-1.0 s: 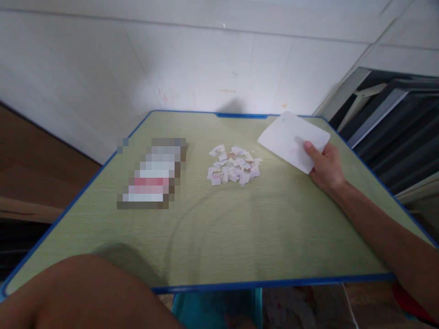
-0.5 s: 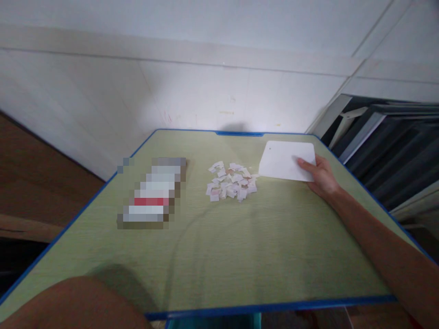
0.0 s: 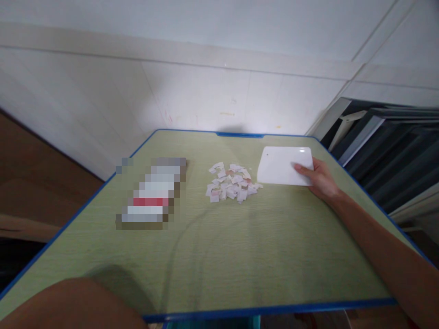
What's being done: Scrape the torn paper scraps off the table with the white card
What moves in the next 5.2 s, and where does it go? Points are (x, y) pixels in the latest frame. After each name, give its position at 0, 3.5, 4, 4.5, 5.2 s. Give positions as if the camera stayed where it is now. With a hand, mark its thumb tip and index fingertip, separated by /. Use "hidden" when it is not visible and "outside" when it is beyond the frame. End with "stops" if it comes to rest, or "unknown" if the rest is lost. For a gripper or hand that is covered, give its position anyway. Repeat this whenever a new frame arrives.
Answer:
white plastic scraper card: (285, 165) (297, 185) (296, 184) (297, 184) (296, 173)
left hand: outside (93, 312)/(66, 325) unknown
right hand: (297, 166)/(293, 162) (304, 181)/(302, 178) (304, 181)/(302, 179) (304, 181)/(303, 179) (305, 173)/(303, 168)

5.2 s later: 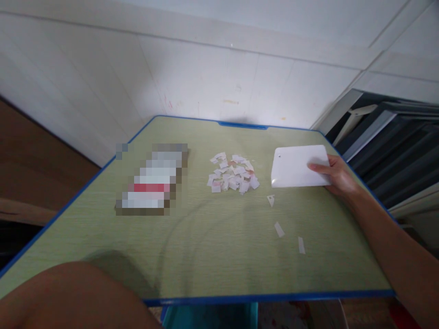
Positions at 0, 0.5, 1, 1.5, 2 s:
white plastic scraper card: (300, 166) (300, 167) (289, 172) (297, 176) (302, 185)
triangular paper scrap: (271, 200) (271, 200) (271, 200) (271, 200) (284, 220)
left hand: (130, 296)/(119, 301) (122, 281)/(111, 281) (129, 285)/(121, 283) (114, 281)/(102, 285) (126, 288)/(118, 286)
right hand: (309, 166)/(307, 162) (309, 166)/(308, 162) (298, 172)/(297, 170) (308, 175)/(305, 173) (308, 179)/(305, 177)

